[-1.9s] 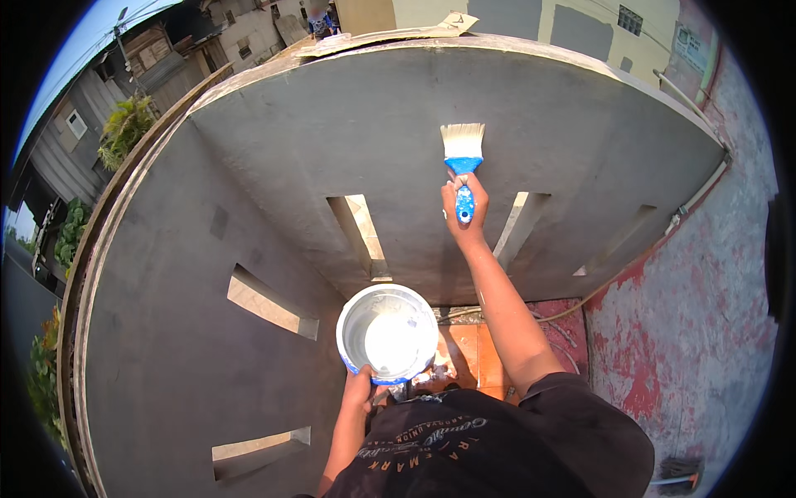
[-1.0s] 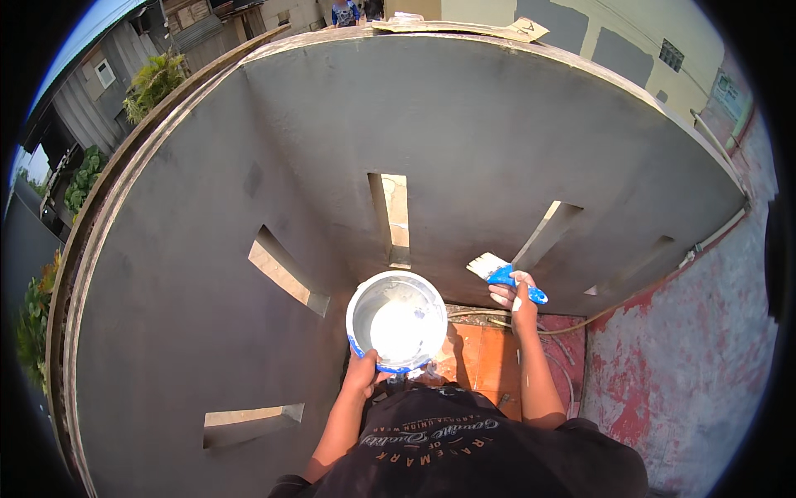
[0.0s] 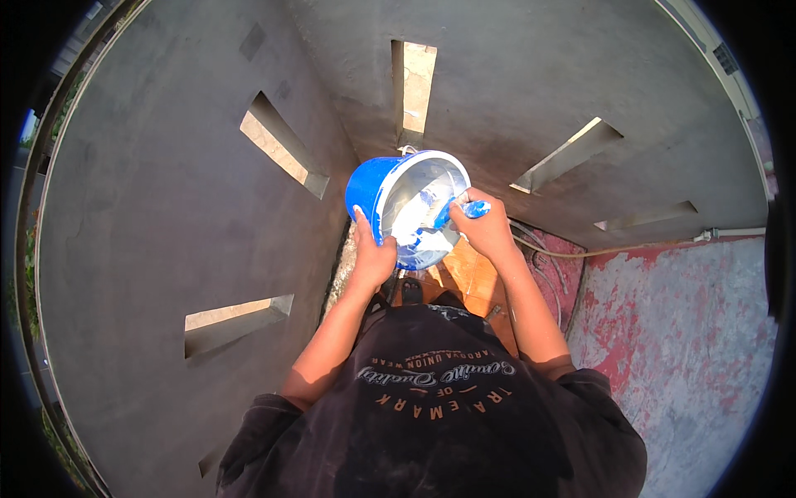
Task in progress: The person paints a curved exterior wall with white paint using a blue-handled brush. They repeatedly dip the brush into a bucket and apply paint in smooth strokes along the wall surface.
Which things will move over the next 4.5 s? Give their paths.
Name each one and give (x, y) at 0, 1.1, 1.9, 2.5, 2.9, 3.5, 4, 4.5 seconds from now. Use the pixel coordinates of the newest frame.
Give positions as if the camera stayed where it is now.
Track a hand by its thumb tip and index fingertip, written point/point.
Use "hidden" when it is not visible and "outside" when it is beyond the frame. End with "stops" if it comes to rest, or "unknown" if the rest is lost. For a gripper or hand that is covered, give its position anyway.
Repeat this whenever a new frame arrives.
blue-handled paintbrush: (445, 217) (480, 223) (508, 229) (582, 118) (604, 21) (590, 34) (622, 11) outside
blue paint bucket with white rim: (408, 209) (417, 209) (431, 194) (409, 161) (413, 158) (415, 146) stops
left hand: (385, 236)/(353, 205) (386, 234)/(360, 204) (396, 218)/(386, 189) (371, 178)/(367, 155) (371, 169)/(375, 145) (376, 156)/(381, 134) stops
right hand: (451, 208)/(456, 212) (494, 220)/(490, 222) (520, 233)/(518, 230) (598, 139)/(591, 127) (613, 37)/(613, 33) (607, 36)/(603, 34) (629, 24)/(624, 19) (618, 5)/(611, 1)

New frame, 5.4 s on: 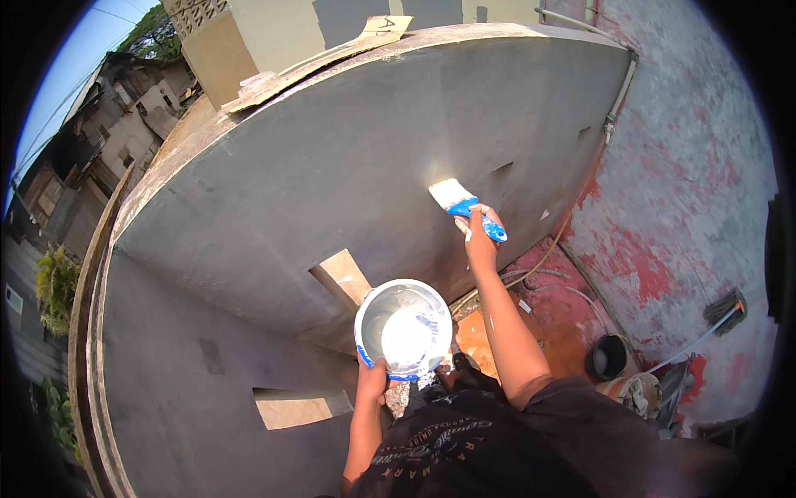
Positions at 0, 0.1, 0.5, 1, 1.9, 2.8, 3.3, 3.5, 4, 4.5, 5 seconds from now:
blue-handled paintbrush: (466, 209) (464, 219) (441, 135) (469, 127) (501, 113) (548, 84) (534, 92) (529, 89) (570, 70) (507, 206) (494, 129)
blue paint bucket with white rim: (403, 330) (404, 331) (413, 329) (394, 339) (430, 301) (447, 314) (462, 308) (462, 307) (463, 301) (451, 311) (438, 308)
left hand: (385, 363)/(368, 342) (387, 363)/(369, 342) (391, 360)/(377, 338) (378, 372)/(367, 355) (421, 337)/(410, 325) (447, 351)/(424, 340) (458, 344)/(442, 335) (457, 342)/(442, 333) (459, 335)/(444, 327) (448, 344)/(434, 336) (431, 342)/(420, 333)
right hand: (474, 206)/(469, 206) (469, 207)/(465, 210) (457, 145)/(447, 141) (488, 131)/(478, 126) (512, 111)/(500, 112) (557, 87)/(547, 84) (544, 96)/(532, 94) (537, 93)/(523, 93) (580, 72)/(571, 68) (508, 203)/(504, 204) (510, 140)/(498, 140)

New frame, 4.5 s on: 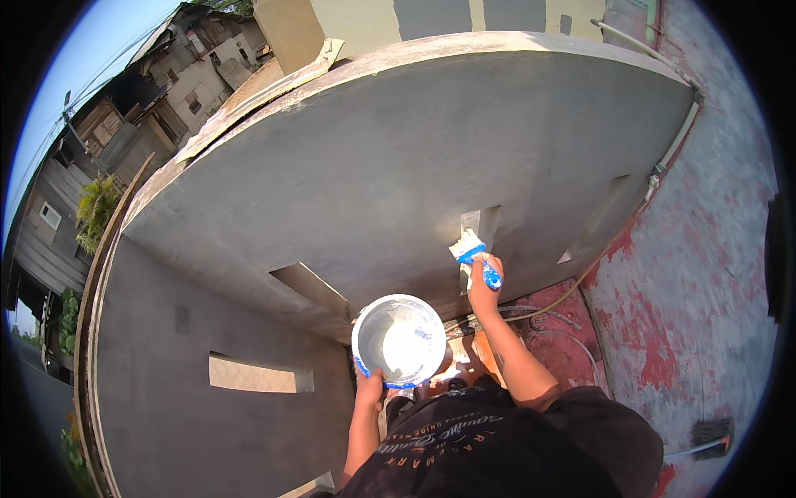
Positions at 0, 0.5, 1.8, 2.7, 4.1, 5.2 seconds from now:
blue-handled paintbrush: (474, 256) (438, 176) (470, 147) (493, 234) (520, 207) (541, 204)
blue paint bucket with white rim: (398, 341) (384, 335) (362, 342) (380, 334) (412, 334) (440, 319)
left hand: (381, 371)/(376, 358) (363, 364)/(363, 351) (339, 371)/(341, 356) (360, 365)/(357, 348) (388, 362)/(389, 352) (414, 346)/(416, 336)
right hand: (475, 253)/(472, 253) (454, 193)/(442, 190) (485, 168)/(482, 147) (505, 234)/(501, 229) (531, 198)/(524, 192) (551, 210)/(544, 206)

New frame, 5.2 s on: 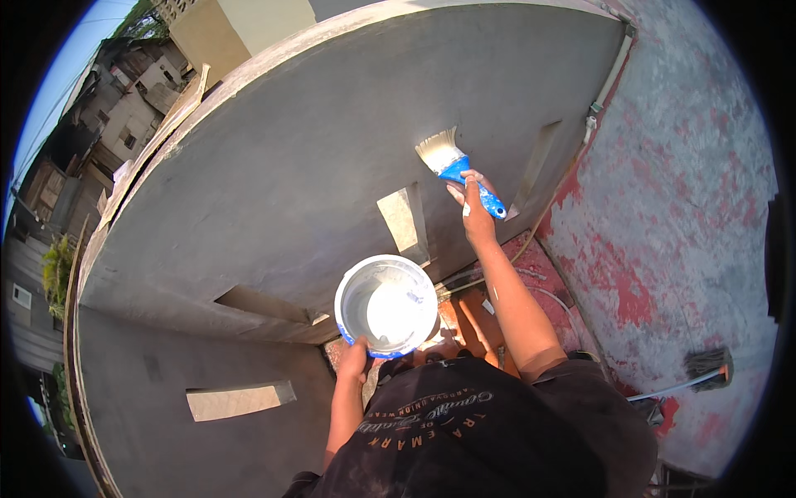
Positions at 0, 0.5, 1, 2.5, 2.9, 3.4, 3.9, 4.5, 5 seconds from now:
blue-handled paintbrush: (459, 172) (464, 57) (458, 161) (233, 497) (228, 492) (328, 400) (322, 398) (340, 395) (346, 396)
blue paint bucket with white rim: (386, 306) (392, 298) (389, 307) (335, 367) (327, 374) (316, 399) (314, 403) (302, 402) (308, 397)
left hand: (366, 339)/(367, 328) (371, 331)/(372, 319) (371, 341)/(373, 331) (330, 421)/(329, 414) (321, 419)/(321, 407) (309, 430)/(291, 415) (307, 431)/(289, 418) (297, 432)/(282, 419) (301, 426)/(288, 415)
right hand: (470, 175)/(463, 172) (488, 77)/(475, 70) (464, 154)/(456, 153) outside outside (325, 401)/(327, 398) (318, 401)/(321, 397) (340, 391)/(340, 393) (348, 393)/(348, 396)

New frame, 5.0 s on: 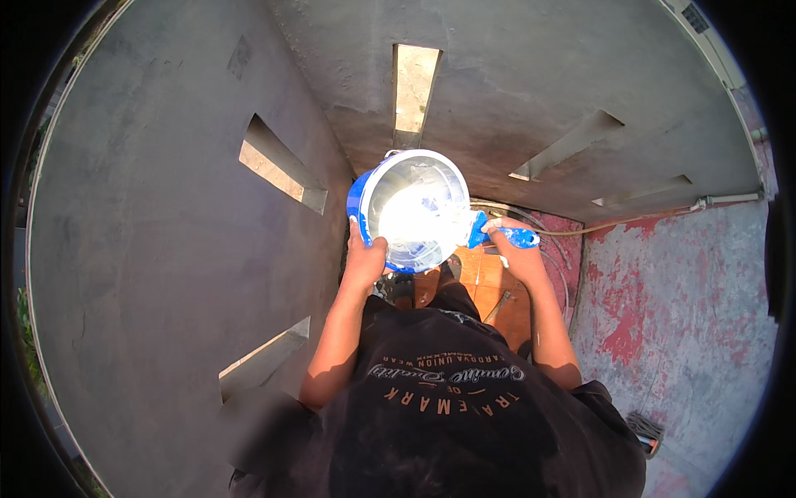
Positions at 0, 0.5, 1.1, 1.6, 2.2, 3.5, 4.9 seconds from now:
blue-handled paintbrush: (483, 230) (494, 224) (499, 195) (473, 223) (491, 223) (619, 224) (715, 142)
blue paint bucket with white rim: (409, 210) (408, 205) (397, 199) (395, 197) (398, 195) (469, 191) (532, 167)
left hand: (381, 239)/(356, 220) (382, 233)/(353, 215) (372, 233)/(357, 209) (372, 234)/(353, 208) (375, 227)/(345, 207) (439, 216)/(437, 199) (515, 187)/(506, 175)
right hand: (490, 229)/(482, 232) (501, 222)/(493, 225) (513, 200)/(509, 190) (488, 234)/(479, 228) (505, 229)/(497, 227) (628, 232)/(623, 223) (712, 145)/(713, 147)

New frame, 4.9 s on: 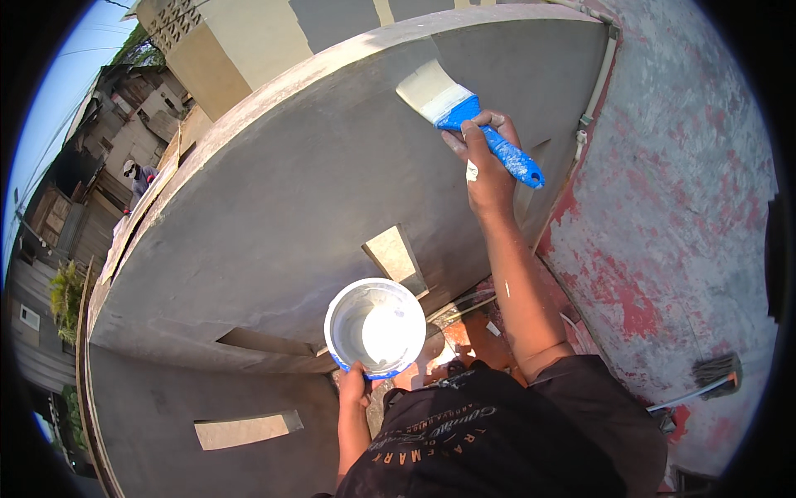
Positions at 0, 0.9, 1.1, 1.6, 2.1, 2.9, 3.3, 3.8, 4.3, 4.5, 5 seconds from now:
blue-handled paintbrush: (466, 120) (478, 82) (311, 154) (487, 91) (433, 126) (465, 84) (458, 201) (439, 222) (375, 205) (371, 208) (380, 249)
blue paint bucket with white rim: (374, 329) (376, 331) (375, 327) (371, 330) (391, 317) (389, 319) (387, 326) (372, 338) (347, 360) (342, 366) (338, 367)
left hand: (363, 366)/(360, 352) (364, 368)/(362, 356) (363, 363)/(361, 351) (359, 366)/(359, 356) (374, 354)/(375, 343) (374, 355)/(372, 344) (372, 363)/(372, 350) (355, 374)/(356, 361) (328, 394)/(330, 376) (325, 399)/(328, 382) (321, 399)/(325, 383)
right hand: (466, 130)/(472, 129) (468, 76)/(478, 76) (306, 151)/(318, 146) (477, 88)/(488, 89) (430, 135)/(436, 131) (468, 103)/(474, 101) (455, 191)/(455, 189) (439, 200)/(438, 200) (379, 189)/(379, 194) (370, 185)/(367, 193) (381, 228)/(380, 230)

